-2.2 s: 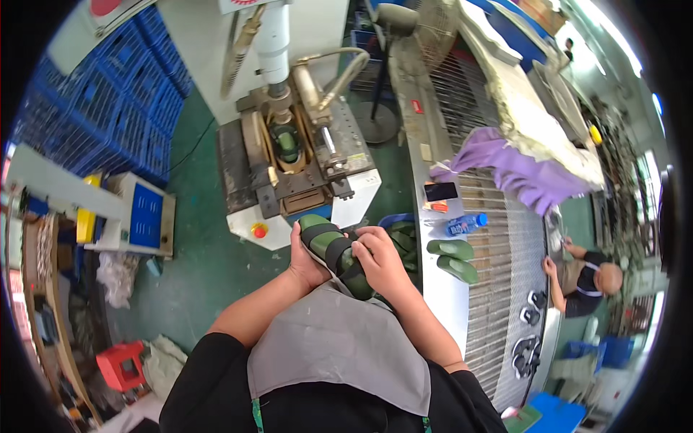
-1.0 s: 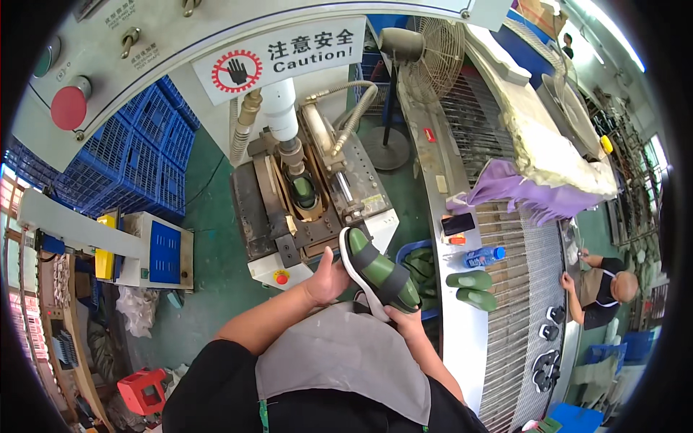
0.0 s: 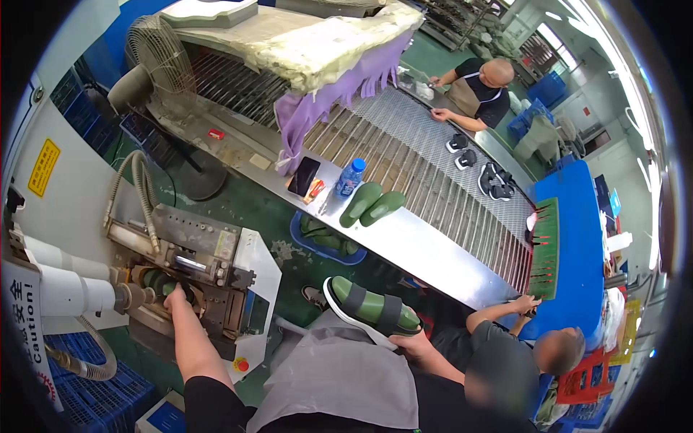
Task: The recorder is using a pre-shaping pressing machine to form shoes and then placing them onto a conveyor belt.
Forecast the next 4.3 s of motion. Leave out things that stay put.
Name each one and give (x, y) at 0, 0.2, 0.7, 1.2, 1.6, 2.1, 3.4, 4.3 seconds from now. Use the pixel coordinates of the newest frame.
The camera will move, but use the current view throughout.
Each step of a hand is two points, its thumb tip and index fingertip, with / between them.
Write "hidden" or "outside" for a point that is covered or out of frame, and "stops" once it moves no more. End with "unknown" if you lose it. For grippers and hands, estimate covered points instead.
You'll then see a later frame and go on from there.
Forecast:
black sandal with white sole: (371, 314) (358, 313) (274, 319) (166, 328) (145, 301) (159, 315) (164, 307) hidden
black sandal with white sole: (162, 285) (155, 292) (176, 311) outside outside (314, 432) (304, 361) (411, 222)
green plastic shoe last: (374, 306) (360, 307) (272, 312) (163, 321) (145, 301) (158, 315) (163, 306) hidden
green plastic shoe last: (162, 284) (155, 291) (174, 316) outside outside outside (300, 366) (456, 214)
left hand: (176, 282)/(175, 298) (165, 287)/(169, 300) (185, 334)/(191, 336) outside outside/(342, 432) outside/(317, 431) (305, 374)/(303, 368) (424, 239)/(424, 206)
right hand: (391, 340)/(395, 309) (389, 338)/(392, 308) (327, 309)/(317, 280) (187, 304)/(194, 294) (169, 295)/(171, 277) (184, 304)/(170, 282) (345, 306)/(329, 291) (467, 208)/(458, 196)

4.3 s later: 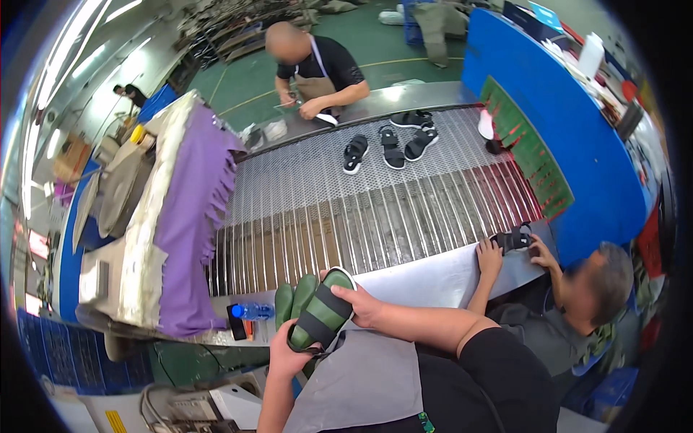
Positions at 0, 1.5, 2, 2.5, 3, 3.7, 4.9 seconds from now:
black sandal with white sole: (324, 311) (396, 128) stops
black sandal with white sole: (512, 239) (512, 239) (430, 209) (351, 291) (350, 305) (351, 302) (253, 390)
green plastic shoe last: (321, 312) (309, 343) (308, 353) (318, 340) (336, 342) (358, 310) (314, 335)
left hand: (315, 349)/(294, 319) (306, 362)/(297, 353) (309, 374)/(299, 365) (321, 365)/(308, 349) (331, 364)/(326, 346) (350, 332)/(334, 316) (270, 383)/(277, 366)
right hand: (333, 291)/(323, 276) (419, 258)/(418, 248) (436, 233)/(433, 225) (359, 303)/(362, 309) (383, 294)/(383, 284) (387, 311)/(382, 295) (344, 346)/(337, 330)

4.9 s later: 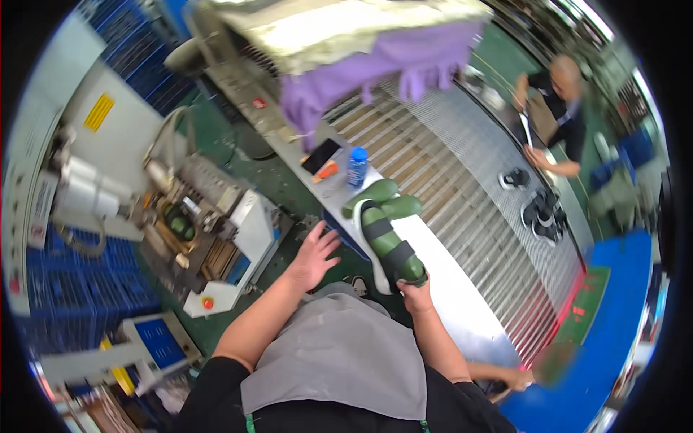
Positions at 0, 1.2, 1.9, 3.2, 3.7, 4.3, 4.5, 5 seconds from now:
black sandal with white sole: (179, 223) (179, 223) (184, 225) (186, 348) (225, 400) (221, 376) (218, 370) (213, 333)
black sandal with white sole: (387, 248) (188, 270) (268, 255) (172, 243) (166, 216) (181, 229) (170, 221) (162, 227)
green plastic shoe last: (179, 222) (179, 222) (186, 224) (189, 350) (229, 405) (225, 380) (222, 373) (223, 339)
green plastic shoe last: (391, 245) (174, 268) (255, 249) (169, 238) (164, 215) (180, 228) (170, 221) (162, 226)
left hand: (318, 237)/(329, 229) (180, 263)/(209, 246) (195, 223)/(190, 232) (198, 366)/(202, 361) (238, 411)/(244, 403) (229, 385)/(237, 380) (229, 381)/(238, 376) (218, 338)/(226, 334)
right hand: (401, 279)/(408, 262) (227, 284)/(232, 246) (309, 281)/(317, 253) (188, 239)/(196, 225) (184, 225)/(186, 208) (200, 230)/(192, 213) (196, 232)/(190, 216) (250, 303)/(243, 295)

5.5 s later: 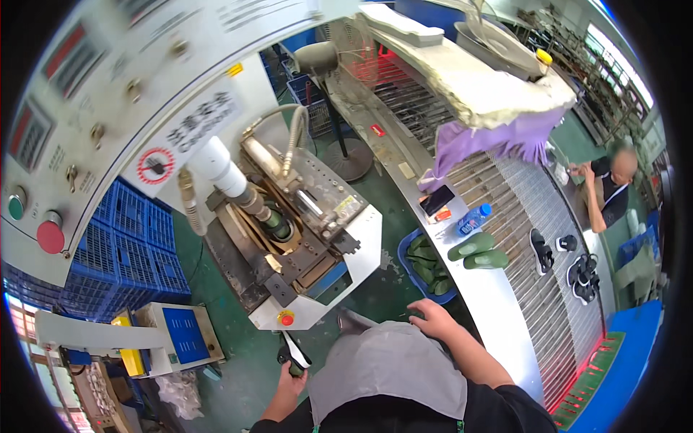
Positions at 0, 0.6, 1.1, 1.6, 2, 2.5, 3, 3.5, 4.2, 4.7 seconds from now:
black sandal with white sole: (292, 354) (454, 298) (515, 297) (525, 293) (529, 302) (596, 280) stops
green plastic shoe last: (289, 358) (436, 293) (533, 296) (528, 290) (442, 297) (453, 289) (464, 287) (454, 288) stops
left hand: (287, 357)/(294, 356) (421, 330)/(420, 304) (508, 318)/(512, 290) (514, 306)/(524, 273) (434, 310)/(426, 293) (443, 304)/(435, 290) (454, 295)/(454, 278) (445, 294)/(443, 279) stops
right hand: (416, 317)/(414, 305) (499, 292)/(484, 268) (554, 298)/(546, 282) (557, 298)/(555, 286) (559, 312)/(552, 312) (508, 329)/(503, 334) (490, 345)/(482, 353) stops

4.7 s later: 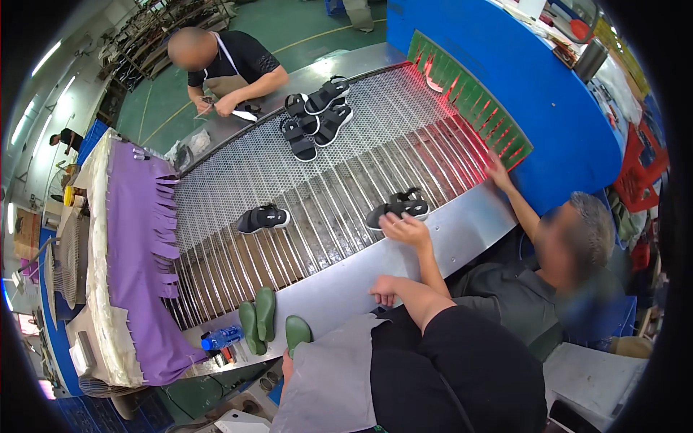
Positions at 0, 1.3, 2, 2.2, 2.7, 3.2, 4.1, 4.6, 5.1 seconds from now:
black sandal with white sole: (397, 210) (365, 216) (331, 304) (327, 304) (327, 297) (338, 280) (331, 286) outside outside
green plastic shoe last: (298, 337) (299, 362) (311, 360) (316, 352) (323, 310) (341, 284) (328, 285) outside outside
left hand: (302, 355)/(289, 349) (314, 378)/(296, 378) (316, 382)/(300, 368) (323, 372)/(309, 357) (329, 330)/(303, 320) (337, 317)/(333, 316) (313, 385)/(309, 379) outside outside
right hand: (371, 293)/(380, 302) (345, 239)/(351, 238) (352, 287)/(336, 277) (358, 279)/(349, 263) (337, 283)/(343, 278) (356, 311)/(355, 293) (348, 300)/(347, 285) outside outside

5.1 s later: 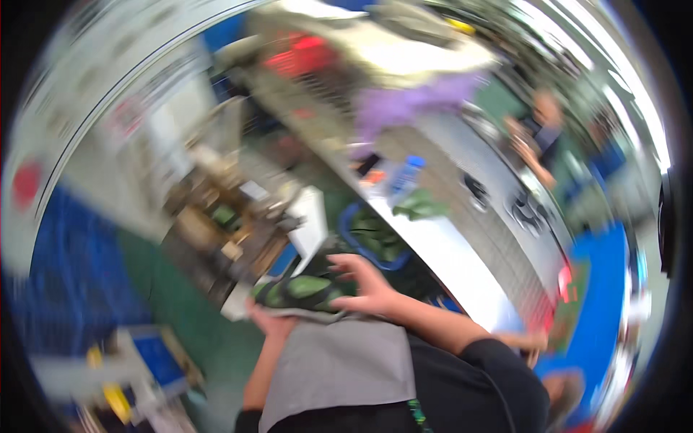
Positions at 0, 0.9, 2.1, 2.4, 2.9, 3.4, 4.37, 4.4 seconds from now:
black sandal with white sole: (222, 214) (222, 214) (222, 214) (224, 222) (223, 220) (210, 271) (274, 415) (269, 411)
black sandal with white sole: (300, 299) (386, 311) (355, 227) (381, 231) (376, 254) (255, 236) (202, 213) (203, 212)
green plastic shoe last: (300, 292) (389, 307) (364, 219) (389, 226) (382, 250) (257, 230) (202, 213) (203, 212)
green plastic shoe last: (222, 213) (222, 213) (222, 213) (224, 221) (223, 219) (206, 277) (274, 420) (268, 416)
left hand: (250, 291)/(272, 279) (272, 286)/(298, 276) (240, 241)/(221, 240) (232, 229)/(215, 228) (227, 216)/(221, 228) (202, 286)/(210, 278) (274, 425)/(278, 415) (270, 422)/(273, 413)
right hand: (335, 300)/(333, 263) (350, 330)/(358, 282) (385, 259)/(370, 237) (406, 268)/(395, 246) (393, 301)/(394, 278) (289, 249)/(290, 237) (228, 232)/(227, 211) (228, 231)/(226, 211)

